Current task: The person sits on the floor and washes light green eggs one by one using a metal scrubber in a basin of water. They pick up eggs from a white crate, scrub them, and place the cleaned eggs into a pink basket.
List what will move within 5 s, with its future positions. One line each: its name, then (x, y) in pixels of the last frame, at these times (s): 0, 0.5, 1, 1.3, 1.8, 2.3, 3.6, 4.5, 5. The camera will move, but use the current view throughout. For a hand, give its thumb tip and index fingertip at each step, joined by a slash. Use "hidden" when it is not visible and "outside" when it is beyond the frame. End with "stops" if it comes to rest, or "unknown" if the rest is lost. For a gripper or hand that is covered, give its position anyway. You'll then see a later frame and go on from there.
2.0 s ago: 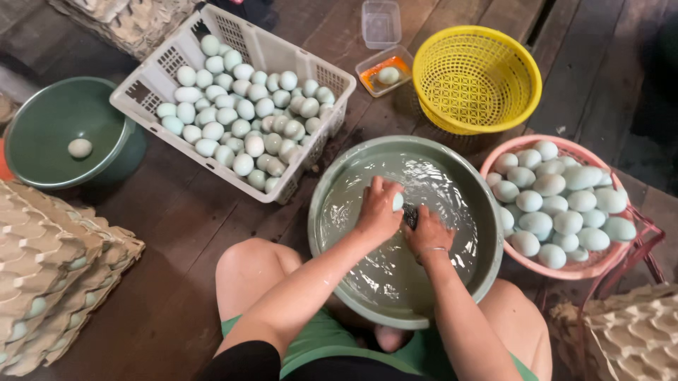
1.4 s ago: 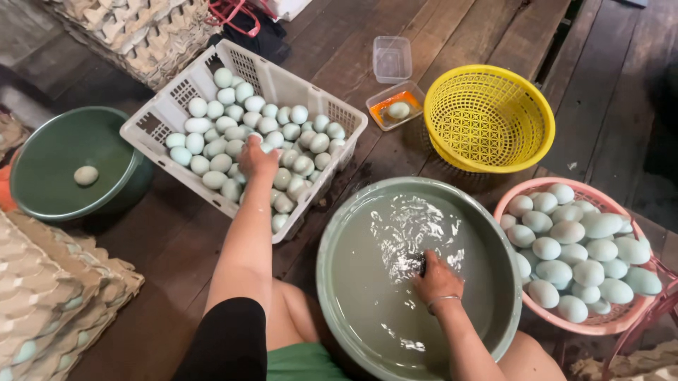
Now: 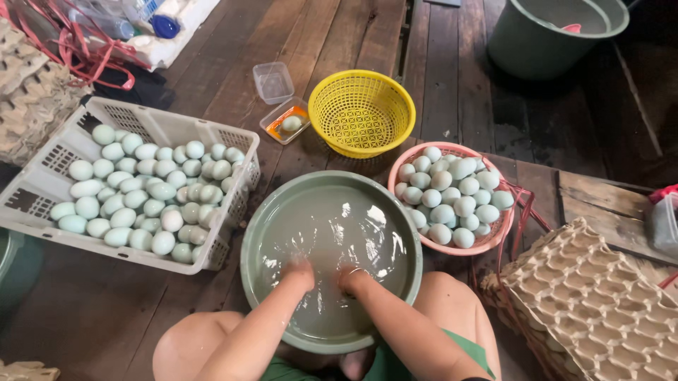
metal scrubber: hidden hidden (334, 236) (323, 246) (339, 228) (336, 233) (347, 226) (337, 233) (343, 226)
light green egg: hidden hidden (305, 266) (313, 263) (328, 258) (324, 259) (331, 256) (326, 257) (332, 259)
left hand: (304, 284)/(302, 268) (306, 285)/(303, 277) (298, 257)/(304, 258) (316, 236)/(324, 234) (324, 242)/(328, 244) (324, 237)/(324, 243) (326, 236)/(336, 246) (322, 236)/(331, 242) (328, 241)/(333, 246)
right hand: (340, 288)/(339, 284) (341, 284)/(342, 281) (329, 249)/(339, 239) (313, 256)/(325, 232) (326, 236)/(338, 223) (333, 230)/(342, 224) (332, 229)/(358, 224) (327, 232)/(347, 224) (336, 233)/(349, 225)

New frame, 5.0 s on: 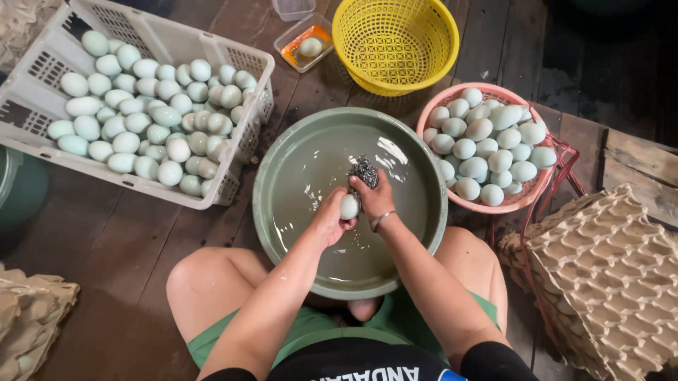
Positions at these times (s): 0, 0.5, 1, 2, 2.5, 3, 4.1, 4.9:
metal scrubber: (363, 173) (352, 182) (350, 183) (355, 181) (364, 172) (343, 190) (351, 184) (358, 178)
light green egg: (349, 206) (336, 198) (338, 200) (343, 205) (348, 206) hidden hidden (343, 202)
left hand: (345, 188)/(351, 193) (330, 178)/(343, 185) (340, 180)/(358, 189) (345, 186)/(354, 197) (346, 189)/(356, 199) (335, 184)/(343, 192) (334, 180)/(347, 181) (339, 187)/(347, 195)
right hand: (355, 180)/(369, 172) (343, 186)/(360, 169) (350, 176)/(365, 170) (338, 187)/(359, 172) (347, 180)/(362, 171) (350, 178)/(365, 171) (349, 176)/(372, 174) (343, 181)/(355, 178)

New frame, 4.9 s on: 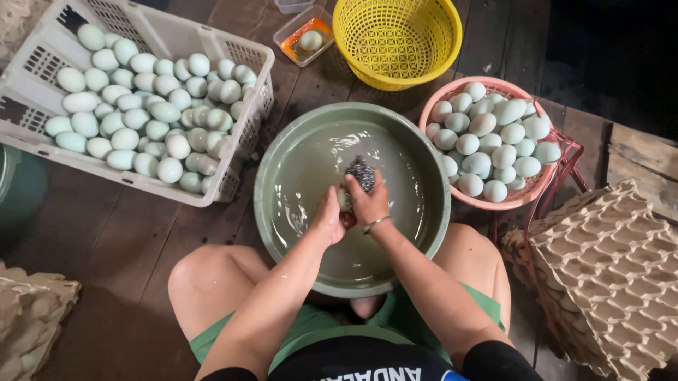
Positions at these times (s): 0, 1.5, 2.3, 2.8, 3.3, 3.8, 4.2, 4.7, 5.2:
metal scrubber: (360, 175) (347, 184) (364, 170) (356, 178) (362, 172) (340, 190) (343, 186) (364, 173) (365, 170)
left hand: (341, 184)/(348, 192) (329, 175)/(348, 182) (341, 179)/(350, 189) (342, 178)/(348, 188) (344, 185)/(348, 191) (333, 187)/(346, 191) (340, 178)/(352, 184) (343, 181)/(354, 188) (345, 183)/(354, 189)
right hand: (345, 178)/(357, 175) (339, 188)/(357, 173) (348, 178)/(363, 166) (339, 187)/(355, 169) (348, 178)/(364, 162) (327, 195)/(341, 173) (328, 192)/(345, 174) (346, 175)/(360, 168) (346, 176)/(361, 171)

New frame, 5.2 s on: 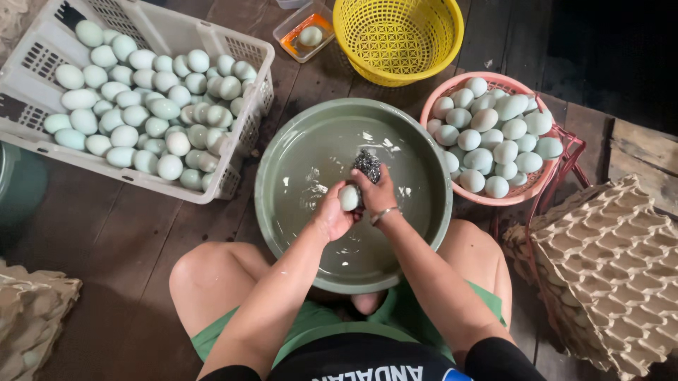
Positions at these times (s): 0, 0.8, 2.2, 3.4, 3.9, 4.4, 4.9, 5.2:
metal scrubber: (367, 166) (363, 175) (349, 182) (357, 176) (360, 173) (359, 172) (363, 177) (366, 180)
left hand: (346, 179)/(355, 185) (337, 175)/(353, 183) (341, 181)/(353, 187) (344, 180)/(357, 189) (343, 179)/(355, 191) (345, 181)/(355, 190) (345, 215)/(341, 210) (354, 189)/(350, 172)
right hand: (347, 172)/(362, 167) (355, 186)/(374, 172) (334, 186)/(354, 167) (350, 171)/(374, 164) (340, 179)/(360, 165) (345, 176)/(362, 165) (363, 201)/(368, 186) (359, 187)/(371, 174)

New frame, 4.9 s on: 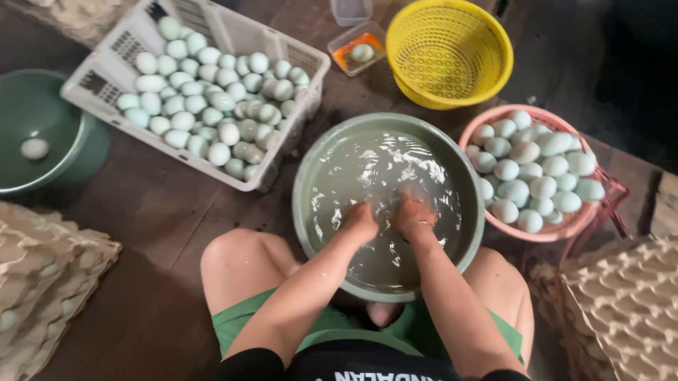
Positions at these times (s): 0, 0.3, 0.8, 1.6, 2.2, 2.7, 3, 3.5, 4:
metal scrubber: (398, 188) (399, 192) (391, 191) hidden hidden hidden (402, 178) (377, 190) (395, 180)
light green egg: (381, 195) (384, 189) (230, 92) (218, 113) (209, 128) stops
light green egg: hidden hidden hidden hidden hidden hidden (364, 194) (370, 201) (376, 208)
left hand: (374, 222)/(371, 217) (389, 197)/(388, 180) (248, 101)/(230, 86) (219, 120)/(202, 111) (356, 230)/(354, 219) (334, 218)/(329, 215) (366, 184)/(371, 184) (368, 185)/(383, 189) (372, 185)/(381, 192)
right hand: (393, 212)/(400, 198) (391, 197)/(405, 187) (388, 202)/(400, 187) (398, 233)/(402, 231) (387, 239)/(390, 238) (382, 245)/(384, 241) (389, 185)/(397, 185) (367, 201)/(382, 177) (381, 187)/(391, 178)

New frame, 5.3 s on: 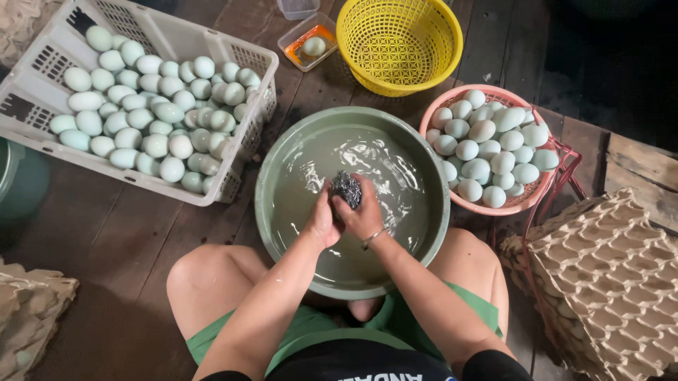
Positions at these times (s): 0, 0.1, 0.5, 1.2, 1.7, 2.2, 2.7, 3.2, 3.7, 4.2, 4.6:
metal scrubber: (345, 190) (360, 178) (363, 174) (354, 184) (364, 177) (365, 183) (360, 177) (363, 176) (358, 184) (363, 178) (364, 177)
light green egg: (344, 209) (344, 209) (344, 207) (344, 206) (344, 205) (336, 197) (343, 203) (347, 207) (338, 199) (347, 209) (347, 207)
left hand: (328, 176)/(345, 190) (335, 177)/(350, 191) (345, 185)/(352, 195) (345, 186)/(353, 193) (343, 188)/(348, 198) (329, 183)/(339, 183) (340, 181)/(348, 185) (347, 186)/(350, 191) (333, 180)/(335, 189) (344, 187)/(354, 202) (347, 186)/(354, 201)
right hand: (348, 187)/(361, 176) (343, 186)/(358, 170) (349, 180)/(362, 171) (341, 185)/(353, 178) (349, 180)/(368, 175) (356, 190)/(373, 185) (342, 184)/(355, 173) (348, 183)/(358, 175) (354, 198)/(369, 184) (350, 182)/(357, 178) (350, 183)/(361, 174)

